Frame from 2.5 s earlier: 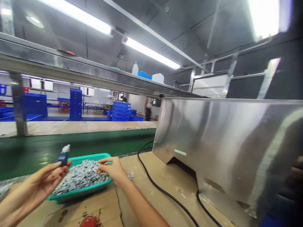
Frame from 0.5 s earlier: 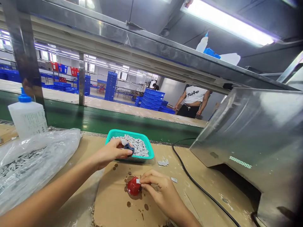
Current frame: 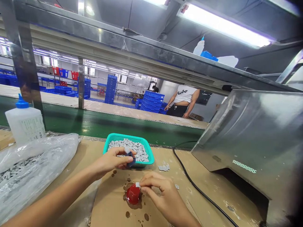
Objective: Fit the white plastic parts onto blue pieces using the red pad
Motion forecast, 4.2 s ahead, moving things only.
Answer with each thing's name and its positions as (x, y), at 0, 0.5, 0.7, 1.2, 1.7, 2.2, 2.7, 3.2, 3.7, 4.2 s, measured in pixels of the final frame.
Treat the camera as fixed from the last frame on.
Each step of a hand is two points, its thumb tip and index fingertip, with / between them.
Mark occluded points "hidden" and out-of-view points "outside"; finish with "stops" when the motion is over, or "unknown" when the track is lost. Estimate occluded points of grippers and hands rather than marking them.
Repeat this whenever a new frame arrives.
blue plastic piece with white tip: (130, 158) (132, 139) (132, 136) (139, 138) (149, 134) (107, 122) (103, 131) (107, 127) stops
small white plastic part: (138, 185) (144, 144) (140, 146) (137, 150) hidden hidden hidden hidden hidden hidden
left hand: (135, 158)/(136, 156) (135, 151)/(136, 148) (134, 151)/(135, 147) (134, 152)/(133, 148) (134, 145)/(138, 145) (108, 125)/(107, 126) (102, 133)/(98, 128) (137, 160)/(140, 148) (133, 137)/(136, 137) (135, 138)/(134, 138)
right hand: (145, 184)/(139, 187) (147, 147)/(146, 145) (141, 146)/(140, 145) (140, 152)/(136, 153) (141, 153)/(133, 145) (171, 135)/(168, 131) (144, 155)/(138, 155) (144, 155)/(141, 143) (151, 156)/(144, 144) (149, 156)/(143, 148)

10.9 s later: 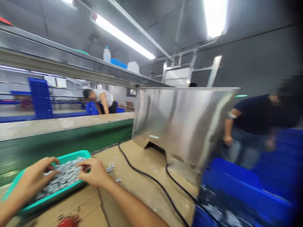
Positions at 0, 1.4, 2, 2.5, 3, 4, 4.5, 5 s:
left hand: (57, 170)/(57, 166) (57, 165)/(63, 160) (57, 166)/(62, 160) (57, 166)/(62, 166) (57, 168)/(60, 164) unknown
right hand: (81, 174)/(75, 168) (82, 169)/(78, 168) stops

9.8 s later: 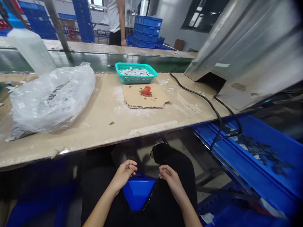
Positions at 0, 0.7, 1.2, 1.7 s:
left hand: (136, 166)/(138, 164) (152, 176)/(147, 181) (151, 176)/(147, 178) (149, 179)/(146, 182)
right hand: (160, 170)/(159, 169) (162, 180)/(161, 183) (167, 184)/(163, 190) (166, 186)/(163, 191)

